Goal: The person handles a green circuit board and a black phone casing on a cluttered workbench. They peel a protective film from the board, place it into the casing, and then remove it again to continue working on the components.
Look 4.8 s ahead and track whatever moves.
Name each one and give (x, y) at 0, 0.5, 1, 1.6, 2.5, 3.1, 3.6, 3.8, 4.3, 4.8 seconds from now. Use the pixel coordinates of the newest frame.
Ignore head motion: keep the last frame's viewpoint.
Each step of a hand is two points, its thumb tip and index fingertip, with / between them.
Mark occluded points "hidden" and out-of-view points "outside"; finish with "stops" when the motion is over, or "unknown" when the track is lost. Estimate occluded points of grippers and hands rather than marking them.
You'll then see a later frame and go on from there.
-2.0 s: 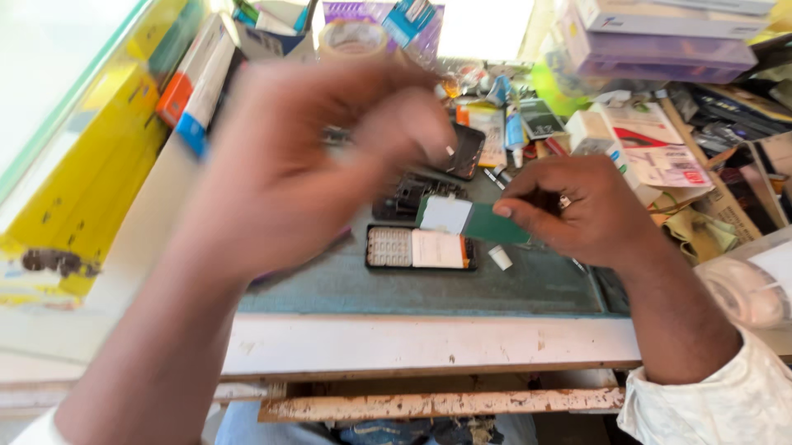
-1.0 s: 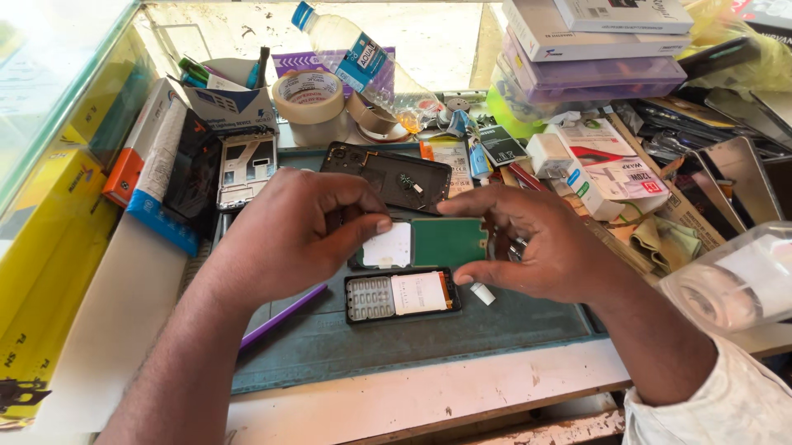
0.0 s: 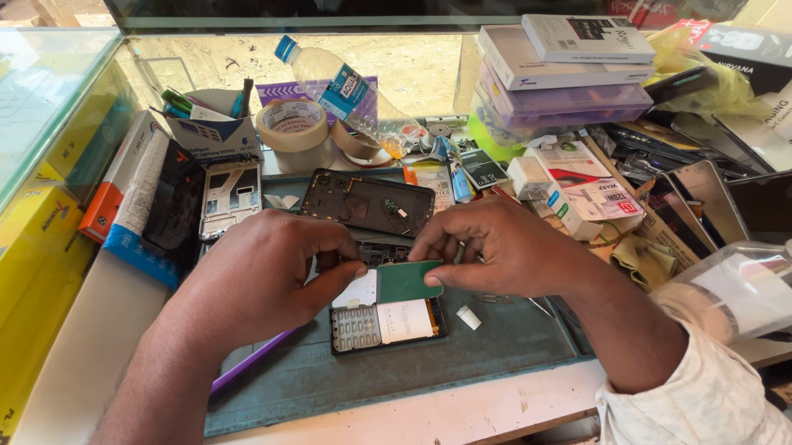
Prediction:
green circuit board: (386, 284) (387, 306) (384, 297) (393, 310) (394, 320) stops
left hand: (364, 278)/(346, 271) (377, 348)/(390, 283) (362, 337)/(382, 278) (371, 306)/(384, 289) (361, 310)/(367, 300) (358, 312)/(362, 303) (367, 325)/(366, 301) (367, 309)/(372, 295) (366, 313)/(363, 299) (371, 329)/(357, 303)
right hand: (433, 282)/(419, 261) (432, 308)/(424, 293) (429, 284)/(416, 265) (442, 289)/(429, 280) (438, 294)/(431, 289) (438, 307)/(427, 292) stops

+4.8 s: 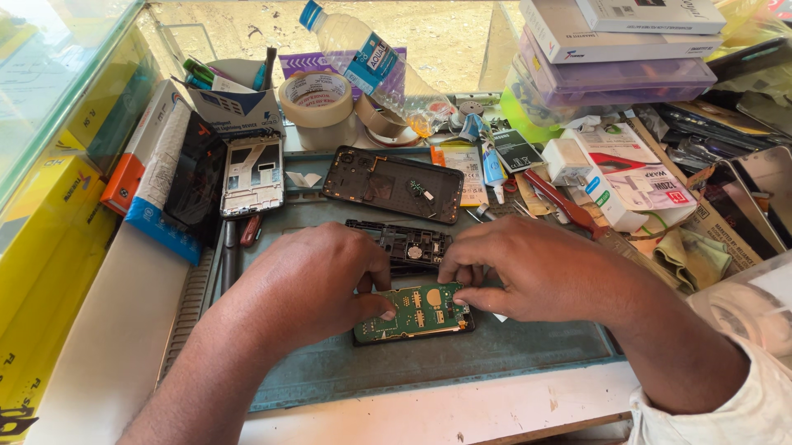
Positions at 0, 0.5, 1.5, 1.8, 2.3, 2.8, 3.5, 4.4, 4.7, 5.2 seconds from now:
green circuit board: (411, 313) (416, 315) (422, 315) (423, 315) (420, 315) (420, 318) (425, 265) (421, 270) stops
black phone front casing with keypad: (413, 333) (413, 333) (413, 333) (413, 333) (422, 331) (424, 331) (426, 273) stops
left hand: (391, 318)/(377, 290) (389, 324)/(381, 294) (403, 332)/(399, 297) (406, 336)/(398, 298) (411, 337)/(399, 296) (413, 366)/(407, 296) (440, 269)/(419, 250) (428, 249)/(391, 256) stops
right hand: (461, 303)/(449, 281) (463, 307)/(454, 290) (470, 321)/(458, 304) (471, 326)/(461, 302) (468, 326)/(471, 308) (469, 319)/(475, 303) (459, 256)/(436, 215) (466, 231)/(437, 218) stops

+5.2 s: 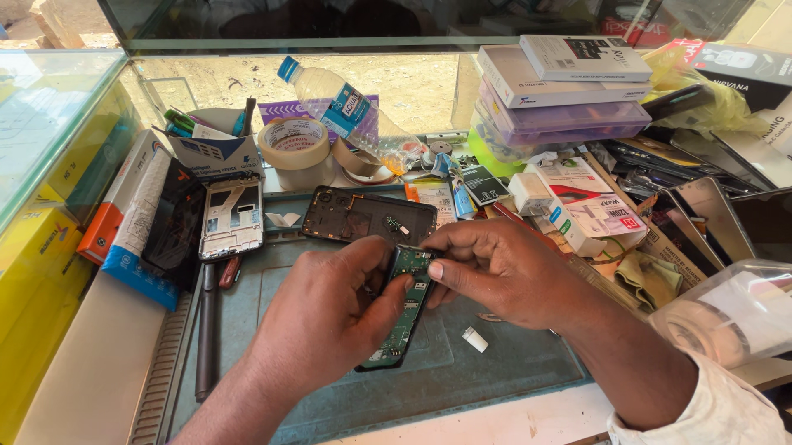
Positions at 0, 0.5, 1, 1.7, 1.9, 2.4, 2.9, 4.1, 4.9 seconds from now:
green circuit board: (398, 307) (408, 291) (382, 244) (403, 240) (400, 237) (389, 218) (400, 219) (395, 231) (393, 238)
black phone front casing with keypad: (400, 311) (408, 297) (382, 248) (403, 243) (400, 240) (388, 221) (399, 221) (396, 233) (392, 241)
left hand: (403, 288)/(373, 290) (403, 276)/(379, 281) (372, 229)/(372, 222) (394, 259)/(402, 241) (389, 271)/(400, 237) (394, 258)/(395, 239) (409, 271)/(412, 244) (404, 296)/(413, 242) (398, 282)/(406, 240)
right hand: (436, 268)/(415, 257) (442, 248)/(417, 232) (424, 281)/(408, 245) (431, 269)/(422, 247) (431, 266)/(421, 239) (423, 268)/(422, 249) (422, 275)/(432, 260) (413, 304)/(426, 285) (423, 288)/(434, 276)

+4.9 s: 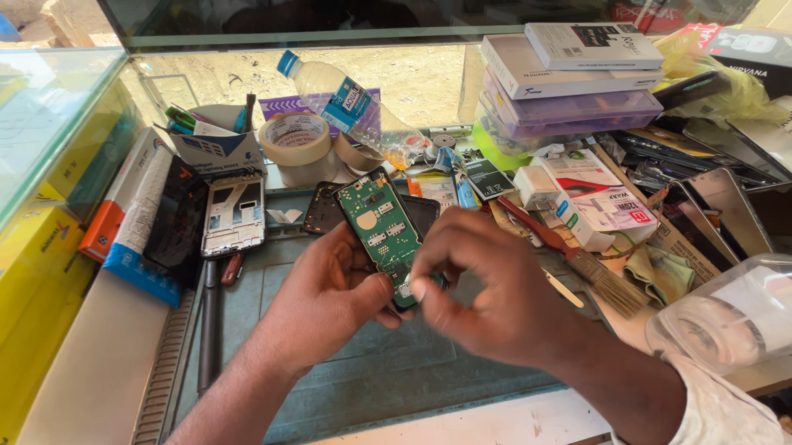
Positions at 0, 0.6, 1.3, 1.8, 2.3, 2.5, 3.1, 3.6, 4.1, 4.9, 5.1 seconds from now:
green circuit board: (386, 237) (381, 238) (387, 243) (397, 276) (394, 357) (397, 363) (403, 367) stops
black phone front casing with keypad: (386, 240) (382, 241) (387, 246) (397, 280) (396, 360) (398, 365) (404, 370) stops
small white piece of film: (477, 338) (477, 338) (477, 338) (477, 338) (477, 338) (475, 340) (432, 279) (406, 271) (418, 270) hidden hidden
left hand: (393, 282)/(402, 238) (383, 277)/(390, 235) (392, 290)/(400, 229) (385, 321)/(400, 271) (363, 367)/(389, 323) (370, 376)/(390, 337) (401, 323)/(402, 305) (391, 281)/(389, 275) (409, 284)/(407, 275) (337, 241)/(308, 288) (124, 286)/(114, 327)
right hand: (417, 288)/(428, 276) (428, 255)/(454, 247) (425, 268)/(441, 243) (446, 260)/(449, 252) (484, 311)/(466, 305) (490, 344)/(466, 330) (443, 289)/(440, 277) (418, 278)/(407, 249) (424, 275)/(425, 257) (429, 279)/(428, 261) (432, 290)/(432, 276)

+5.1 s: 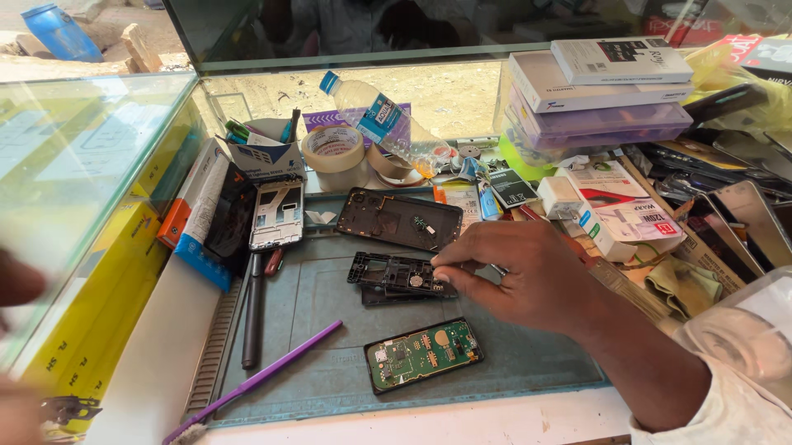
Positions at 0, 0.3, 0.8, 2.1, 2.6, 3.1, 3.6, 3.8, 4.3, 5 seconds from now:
black phone inner frame with speaker: (400, 274) (400, 274) (400, 274) (407, 242) (409, 244) (403, 244) (400, 259) (404, 266) (399, 266) (395, 282)
left hand: (210, 239)/(199, 271) (80, 208)/(73, 224) unknown
right hand: (444, 278)/(444, 265) (448, 283)/(446, 272) (460, 255)/(452, 244) (440, 264)/(421, 208) (445, 270)/(441, 229) (439, 269)/(433, 216) (437, 268)/(444, 247) (441, 272)/(451, 253) (431, 287)/(429, 239) (437, 306)/(416, 247)

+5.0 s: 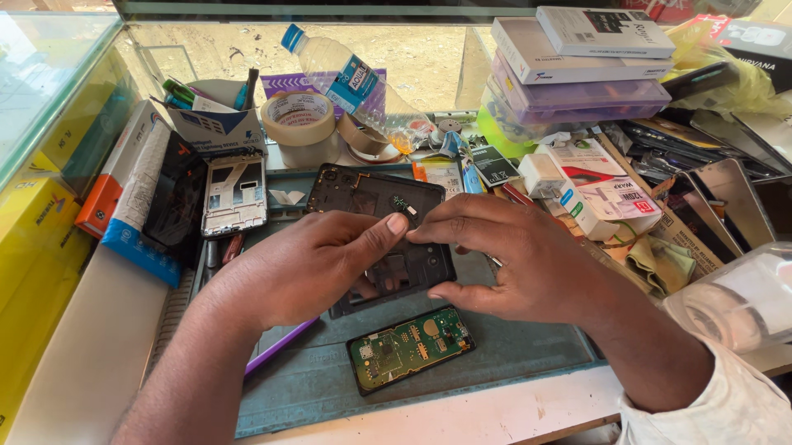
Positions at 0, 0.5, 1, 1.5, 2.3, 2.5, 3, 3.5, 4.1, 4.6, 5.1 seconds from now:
green circuit board: (410, 349) (410, 349) (410, 349) (410, 349) (394, 310) (396, 294) (395, 283) hidden hidden hidden hidden
black phone front casing with keypad: (411, 352) (411, 352) (411, 352) (408, 354) (407, 306) (409, 286) (407, 267) (415, 277) (428, 261) (434, 267) (425, 288)
black phone inner frame with speaker: (392, 274) (411, 338) (408, 345) (407, 345) (405, 301) (407, 281) (407, 262) (415, 272) (427, 257) (433, 265) (423, 284)
left hand: (410, 220)/(400, 240) (375, 290)/(371, 288) (357, 330)/(358, 321) (364, 363)/(357, 330) (404, 291)/(393, 280) (403, 274)/(387, 260) (396, 269)/(393, 246) (426, 271)/(402, 261) (438, 282)/(408, 278) (439, 298)/(412, 284) (430, 322)/(413, 290)
right hand: (439, 300)/(417, 235) (465, 349)/(423, 299) (463, 363)/(423, 324) (458, 365)/(414, 299) (457, 308)/(415, 255) (450, 293)/(408, 217) (450, 253)/(438, 236) (447, 268)/(437, 254) (449, 256)/(438, 251) (448, 269)/(442, 258) (455, 299)/(444, 276)

